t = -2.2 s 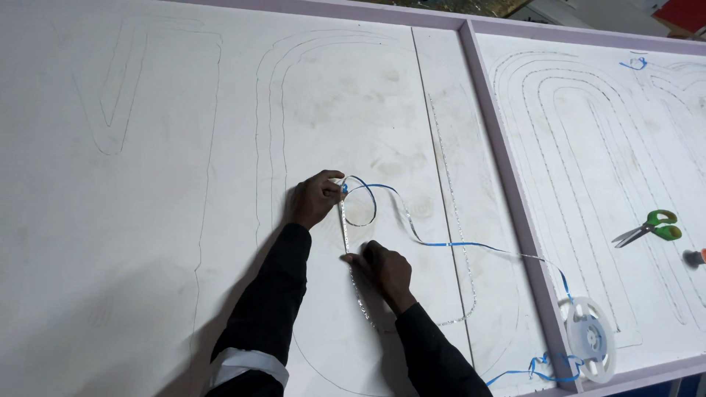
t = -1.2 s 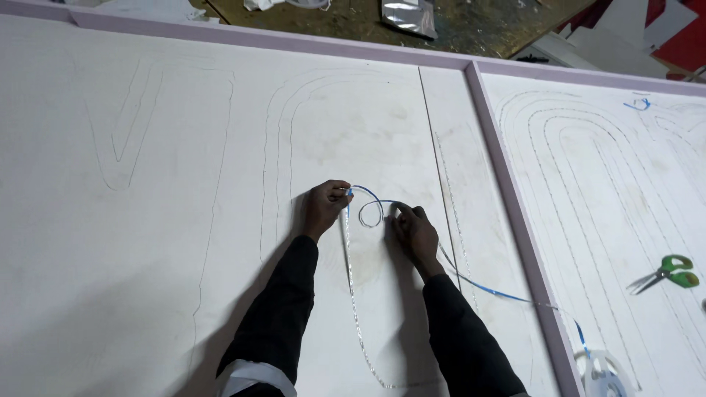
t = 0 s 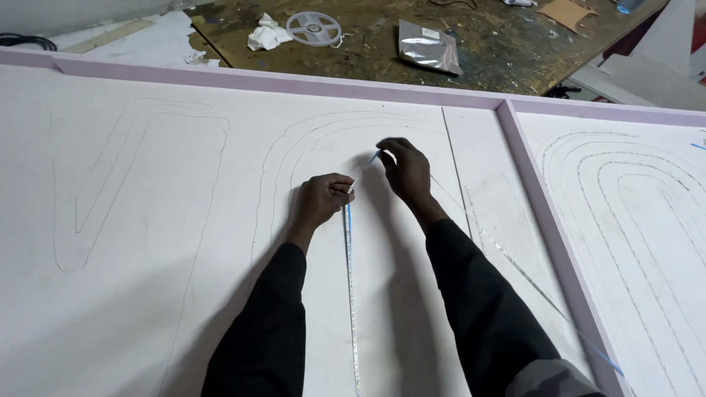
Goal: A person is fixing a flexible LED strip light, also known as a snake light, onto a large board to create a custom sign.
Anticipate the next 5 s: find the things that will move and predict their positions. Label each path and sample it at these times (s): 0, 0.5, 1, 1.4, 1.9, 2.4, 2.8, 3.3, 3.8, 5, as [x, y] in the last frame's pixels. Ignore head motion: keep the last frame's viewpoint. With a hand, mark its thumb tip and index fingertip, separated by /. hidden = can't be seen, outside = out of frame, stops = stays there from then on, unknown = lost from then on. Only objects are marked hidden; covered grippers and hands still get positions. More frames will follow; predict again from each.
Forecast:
flexible LED strip with blue backing: [366, 168] [345, 156] [356, 139] [353, 161] [345, 168] [344, 173] [347, 168] [361, 131] [353, 195] [347, 188]
white plastic LED strip reel: [613, 374] [613, 374] [613, 374] [613, 374] [613, 374] [613, 374] [613, 374] [596, 321] [603, 301] [603, 301]
curly blue backing tape: hidden hidden [338, 191] [339, 196] [335, 200] [336, 197] [340, 178] [377, 130] [390, 170] [390, 170]
left hand: [351, 198]/[352, 183] [348, 168]/[344, 163] [345, 165]/[342, 162] [347, 168]/[343, 165] [345, 161]/[341, 161] [346, 159]/[341, 159] [352, 151]/[345, 151] [350, 153]/[344, 153] [350, 156]/[344, 159] [342, 156]/[336, 158]
right hand: [379, 154]/[377, 146] [366, 156]/[351, 141] [379, 279]/[374, 269] [378, 381]/[375, 375] outside/[367, 388] [352, 224]/[354, 209] [347, 189]/[338, 188] [401, 80]/[396, 85] [418, 219]/[426, 200] [334, 388]/[360, 308]

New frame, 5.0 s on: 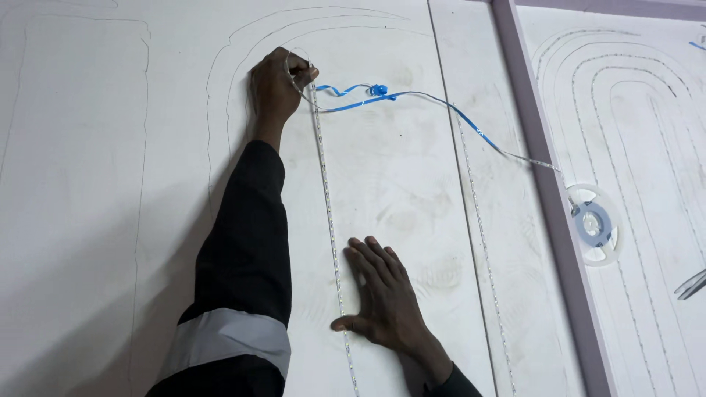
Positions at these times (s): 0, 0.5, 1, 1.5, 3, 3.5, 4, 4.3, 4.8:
flexible LED strip with blue backing: [322, 110] [322, 110] [324, 108] [319, 97] [323, 86] [327, 77] [335, 73] [335, 85] [328, 92]
curly blue backing tape: [370, 89] [370, 89] [370, 89] [370, 89] [370, 89] [370, 89] [370, 89] [370, 89] [357, 99]
left hand: [313, 69]/[306, 72] [315, 70]/[308, 73] [321, 71]/[314, 70] [322, 71]/[315, 70] [318, 92]/[317, 96] [324, 67]/[321, 53] [339, 47]/[344, 44] [340, 55]/[342, 56] unknown
right hand: [329, 327]/[349, 248] [329, 253]/[351, 200] [315, 174]/[345, 130] [314, 131]/[336, 105] [342, 128]/[338, 108] [341, 133]/[338, 108] [342, 150]/[337, 130] [341, 261]/[350, 236] [342, 301]/[340, 285]

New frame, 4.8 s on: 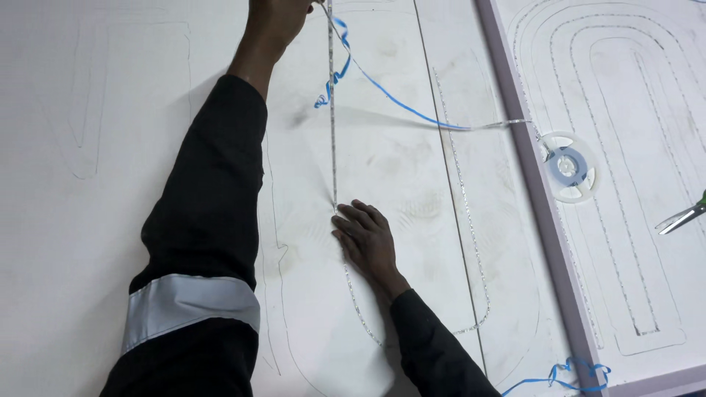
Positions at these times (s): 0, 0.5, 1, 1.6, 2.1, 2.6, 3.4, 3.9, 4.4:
curly blue backing tape: [339, 68] [330, 77] [321, 85] [321, 85] [375, 59] [366, 68] stops
right hand: [335, 231]/[333, 220] [334, 227]/[338, 217] [337, 224]/[332, 207] [333, 116]/[334, 95] [406, 45]/[409, 41] [322, 155]/[325, 135] [313, 100]/[319, 76] [324, 121]/[324, 94] [355, 238]/[354, 209]

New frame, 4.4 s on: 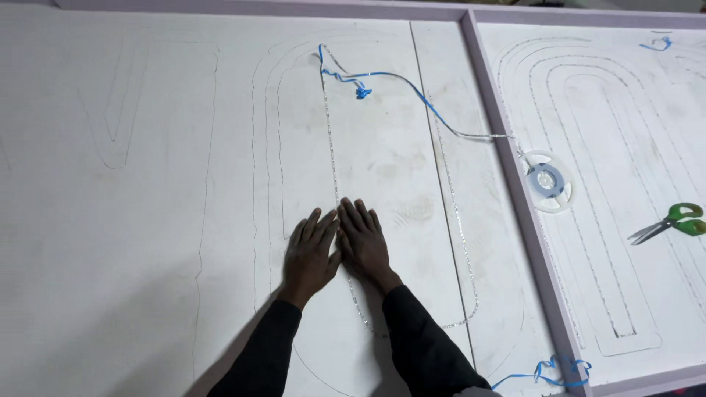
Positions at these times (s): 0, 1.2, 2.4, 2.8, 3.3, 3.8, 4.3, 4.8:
flexible LED strip with blue backing: [327, 88] [327, 88] [319, 30] [344, 37] [304, 52] [322, 44] [314, 63] [310, 65]
left hand: [340, 250]/[339, 221] [338, 257]/[338, 245] [327, 90]/[310, 74] [327, 86]/[309, 71] [325, 87]/[308, 72] [325, 86]/[308, 70] [312, 86]/[308, 77] [308, 87]/[304, 81]
right hand: [339, 231]/[338, 205] [409, 221]/[397, 213] [335, 46]/[335, 43] [396, 25]/[397, 25] [314, 64]/[303, 55] [344, 47]/[336, 35] [315, 67]/[316, 64] [315, 62]/[314, 65]

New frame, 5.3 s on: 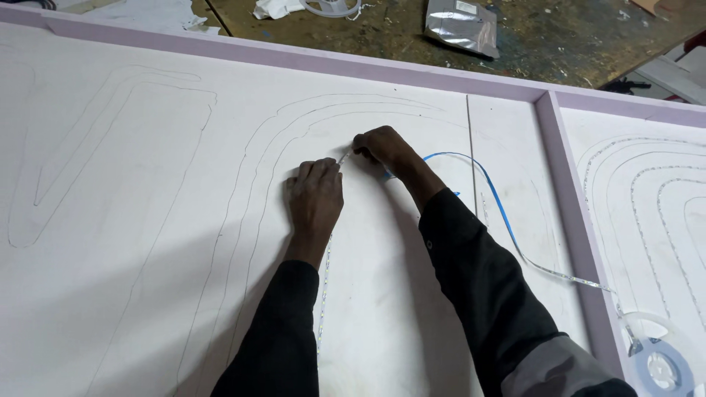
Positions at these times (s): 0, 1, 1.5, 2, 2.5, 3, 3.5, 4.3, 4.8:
flexible LED strip with blue backing: [345, 157] [347, 154] [348, 154] [349, 158] [351, 158] [355, 152] [369, 155] [378, 155] [395, 157]
left hand: [338, 175]/[338, 170] [341, 164]/[336, 162] [342, 167]/[338, 161] [340, 165]/[336, 168] [341, 175]/[341, 169] [351, 173]/[348, 164] [357, 173]/[352, 160] [375, 177]/[364, 156] [377, 177]/[370, 158]
right hand: [354, 146]/[354, 152] [351, 143]/[352, 148] [353, 151]/[354, 155] [358, 156]/[361, 159] [358, 155]/[360, 158] [360, 150]/[363, 151] [386, 150]/[386, 150] [387, 149]/[389, 152] [410, 155]/[410, 156]

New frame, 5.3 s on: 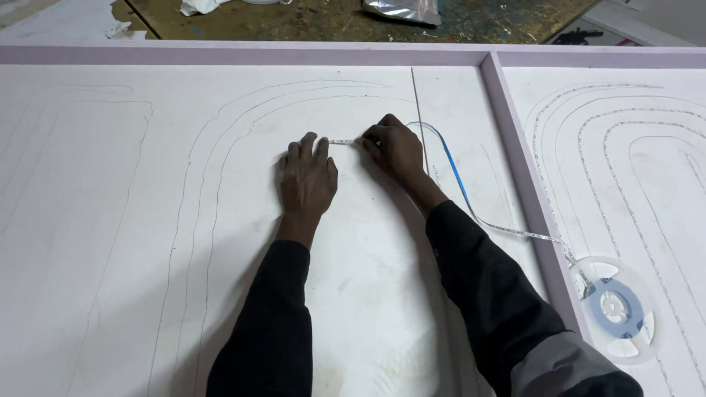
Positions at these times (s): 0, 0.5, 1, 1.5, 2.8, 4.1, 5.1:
flexible LED strip with blue backing: [344, 142] [347, 140] [350, 143] [382, 134] [357, 131] [395, 131] [395, 142]
left hand: [330, 160]/[324, 141] [332, 158]/[325, 139] [342, 158]/[331, 144] [354, 161]/[346, 143] [338, 161]/[331, 141] [374, 157]/[365, 136] [377, 158]/[367, 138]
right hand: [364, 142]/[363, 139] [362, 135]/[369, 149] [364, 138]/[368, 150] [439, 108]/[438, 119] [383, 124]/[381, 128] [420, 126]/[418, 125] [419, 144]/[417, 139]

